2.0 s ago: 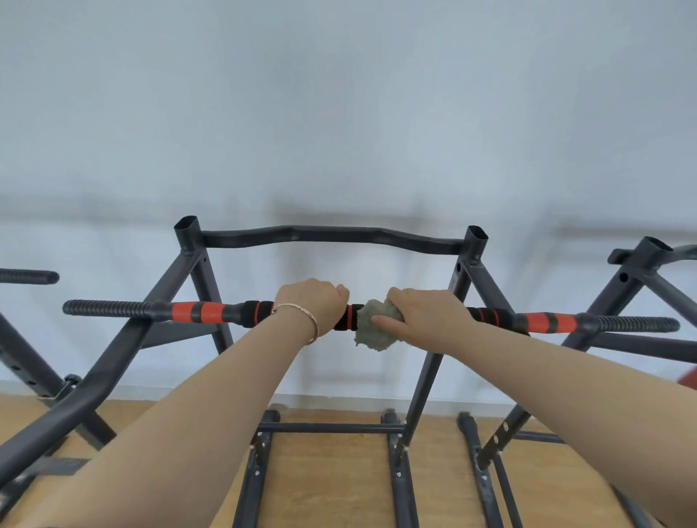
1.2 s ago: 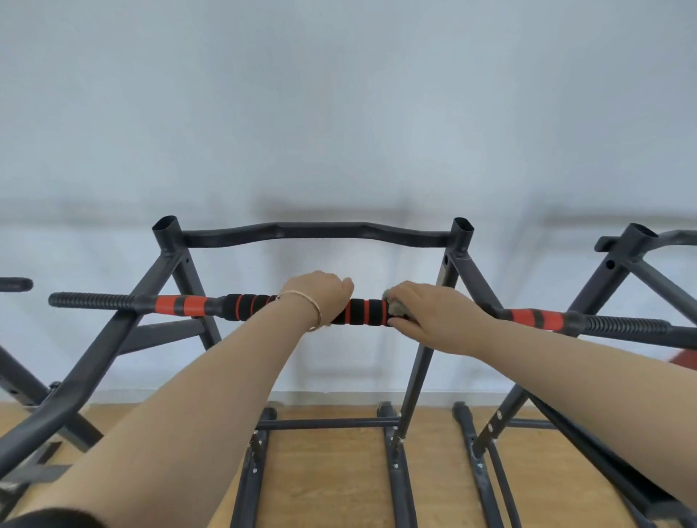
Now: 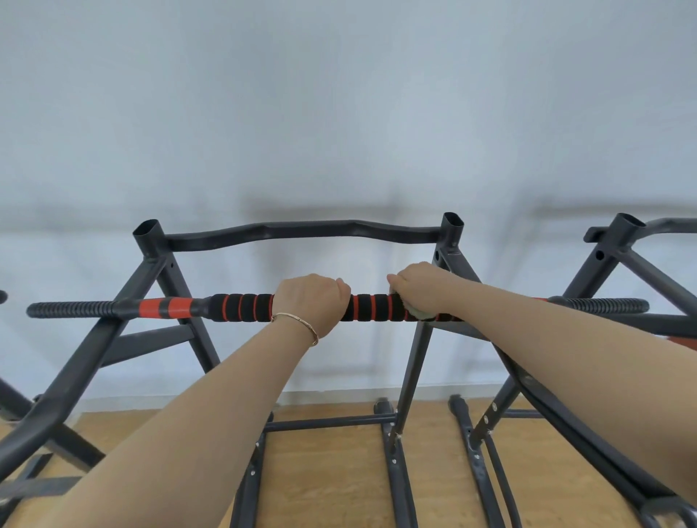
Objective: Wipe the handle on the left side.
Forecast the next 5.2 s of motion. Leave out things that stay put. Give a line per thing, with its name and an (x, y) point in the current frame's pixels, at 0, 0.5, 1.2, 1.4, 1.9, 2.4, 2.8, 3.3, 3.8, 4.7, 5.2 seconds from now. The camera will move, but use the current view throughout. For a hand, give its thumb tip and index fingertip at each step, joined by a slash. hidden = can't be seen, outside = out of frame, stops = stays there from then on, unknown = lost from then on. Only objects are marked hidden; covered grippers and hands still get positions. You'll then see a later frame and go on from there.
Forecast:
grey-green cleaning cloth: (417, 309) (391, 325) (357, 305) (353, 299) (402, 294) (409, 297) (414, 300) (413, 288) (400, 322) (403, 305) (456, 292)
black and red foam-grip barbell bar: (346, 307) (348, 308) (347, 314) (347, 315) (340, 321) (345, 315) (353, 311) (349, 312) (347, 312) (352, 313) (355, 314)
left hand: (314, 303)/(325, 298) (322, 304)/(326, 301) (286, 311)/(297, 291) (292, 304)/(287, 309) (290, 290)/(308, 286) (341, 305)/(329, 316) (351, 297)/(353, 297) (340, 302)/(345, 300) (320, 310)/(325, 313) (335, 303)/(341, 301) (355, 285)/(352, 285)
right hand: (404, 294)/(405, 287) (391, 310)/(389, 305) (357, 315)/(347, 293) (359, 308)/(370, 303) (406, 285)/(409, 299) (414, 304)/(415, 297) (425, 311)/(422, 309) (419, 279)/(421, 278) (384, 298)/(391, 300) (405, 292)/(425, 304) (443, 271)/(435, 284)

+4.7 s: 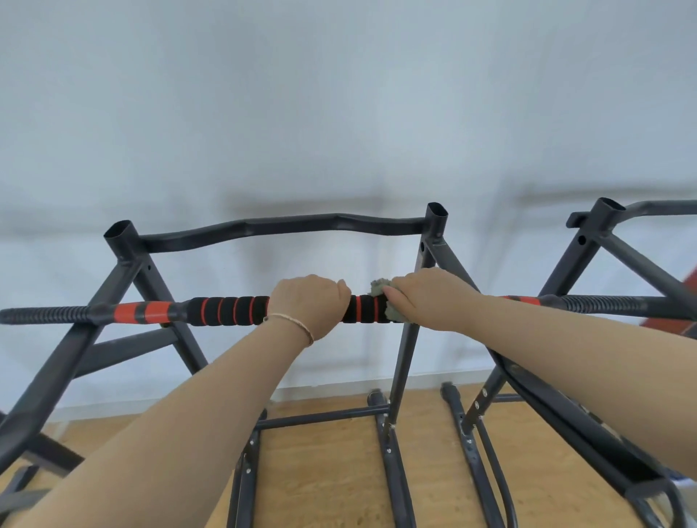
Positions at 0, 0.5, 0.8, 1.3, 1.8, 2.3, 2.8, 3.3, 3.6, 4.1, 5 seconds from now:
grey-green cleaning cloth: (388, 299) (440, 284) (411, 310) (430, 303) (432, 315) (409, 298) (414, 293) (385, 294) (390, 291) (349, 306) (308, 302)
black and red foam-grip barbell bar: (337, 309) (339, 311) (340, 310) (343, 320) (342, 328) (338, 310) (338, 314) (342, 307) (339, 312) (338, 308) (337, 314)
left hand: (318, 300)/(325, 298) (337, 281)/(334, 281) (349, 301)/(355, 297) (372, 301)/(362, 299) (367, 317)/(358, 319) (337, 302)/(348, 294) (357, 310)/(345, 316) (326, 303)/(330, 301) (340, 293)/(326, 313) (280, 306)/(287, 298) (244, 316)/(257, 305)
right hand: (389, 286)/(410, 297) (426, 263)/(419, 277) (414, 301)/(429, 303) (412, 290)/(405, 283) (426, 296)/(445, 312) (411, 295)/(408, 287) (419, 282)/(418, 279) (411, 305)/(401, 291) (404, 298)/(411, 300) (360, 304)/(356, 289) (329, 301)/(334, 300)

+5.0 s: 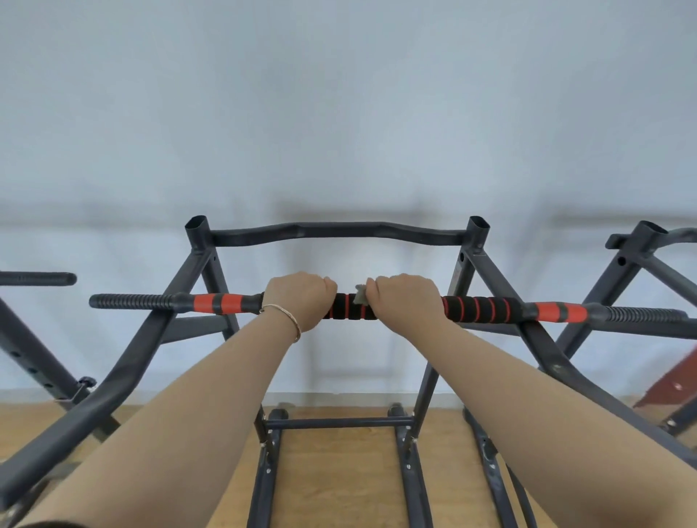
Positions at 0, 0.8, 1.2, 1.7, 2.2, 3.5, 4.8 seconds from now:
grey-green cleaning cloth: (363, 295) (390, 291) (390, 280) (336, 292) (359, 282) (291, 293) (322, 291)
black and red foam-grip barbell bar: (389, 307) (388, 298) (386, 300) (381, 302) (381, 307) (366, 299) (359, 302)
left hand: (305, 303)/(316, 295) (323, 296)/(337, 285) (327, 303)/(331, 305) (293, 295)/(302, 290) (293, 309)/(296, 309) (250, 298)/(258, 293) (260, 304)/(257, 296)
right hand: (382, 295)/(386, 295) (411, 303)/(415, 296) (411, 278)/(413, 284) (363, 297)/(361, 294) (361, 264)/(362, 280) (319, 300)/(319, 298) (324, 277)/(330, 291)

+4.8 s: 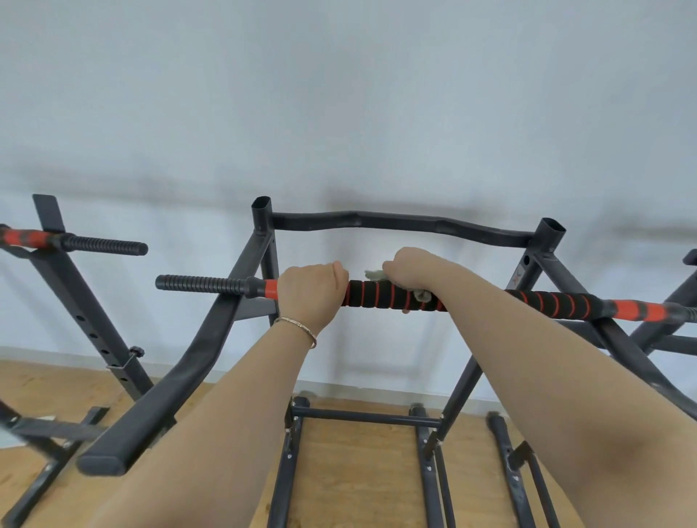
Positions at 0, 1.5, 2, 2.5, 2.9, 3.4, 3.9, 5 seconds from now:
grey-green cleaning cloth: (392, 283) (479, 285) (483, 285) (354, 284) (381, 293) (399, 263) (458, 311) (459, 384)
black and red foam-grip barbell bar: (433, 297) (447, 297) (445, 299) (435, 297) (429, 294) (436, 300) (444, 295) (455, 292)
left hand: (329, 290)/(328, 282) (364, 290)/(377, 271) (367, 297)/(364, 296) (296, 282)/(300, 283) (312, 257)/(306, 291) (302, 279)/(310, 290) (339, 282)/(341, 277) (439, 383)/(443, 387)
right hand: (395, 269)/(400, 284) (501, 280)/(504, 300) (489, 279)/(500, 285) (358, 281)/(379, 295) (369, 264)/(376, 286) (402, 219)/(401, 250) (466, 253)/(466, 283) (469, 363)/(462, 348)

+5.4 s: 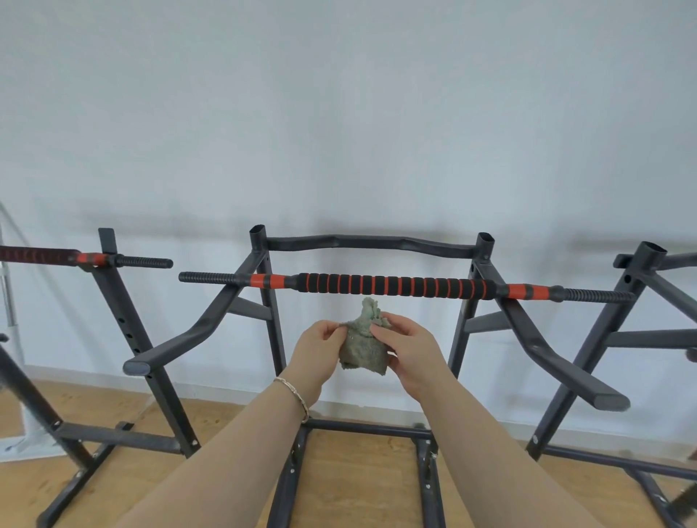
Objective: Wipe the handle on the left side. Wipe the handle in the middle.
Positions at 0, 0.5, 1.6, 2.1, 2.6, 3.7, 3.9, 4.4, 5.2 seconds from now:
grey-green cleaning cloth: (365, 339) (341, 316) (337, 287) (335, 288) (339, 288) (352, 321) (341, 323) (239, 281) (126, 254)
left hand: (340, 325)/(347, 329) (312, 300)/(317, 304) (298, 277)/(294, 282) (295, 277)/(293, 282) (296, 274)/(293, 282) (349, 325)/(348, 334) (336, 326)/(333, 331) (182, 268)/(189, 271) (103, 259)/(117, 269)
right hand: (372, 328)/(373, 316) (360, 302)/(355, 283) (335, 271)/(342, 277) (331, 268)/(341, 268) (332, 279)/(338, 289) (366, 295)/(346, 318) (354, 294)/(334, 312) (253, 282)/(257, 270) (153, 241)/(150, 237)

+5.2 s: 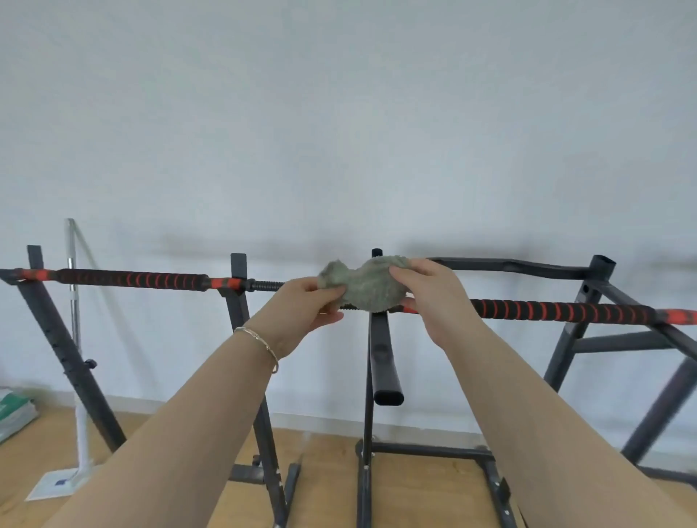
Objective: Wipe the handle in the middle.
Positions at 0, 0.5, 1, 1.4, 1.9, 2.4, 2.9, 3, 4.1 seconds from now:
grey-green cleaning cloth: (368, 283) (412, 281) (405, 282) (376, 288) (303, 275) (275, 267) (274, 288) (274, 288) (269, 301)
left hand: (343, 287)/(346, 297) (377, 260)/(384, 263) (389, 287)/(389, 256) (347, 268)/(351, 254) (277, 255)/(285, 246) (272, 226)/(271, 230) (268, 230)/(273, 220) (217, 235)/(219, 237) (216, 276)/(214, 279)
right hand: (394, 270)/(386, 266) (446, 272)/(444, 271) (439, 287)/(436, 286) (420, 262)/(414, 252) (342, 257)/(331, 253) (307, 271)/(301, 277) (285, 307)/(302, 306) (277, 288)/(281, 284) (273, 294)/(277, 291)

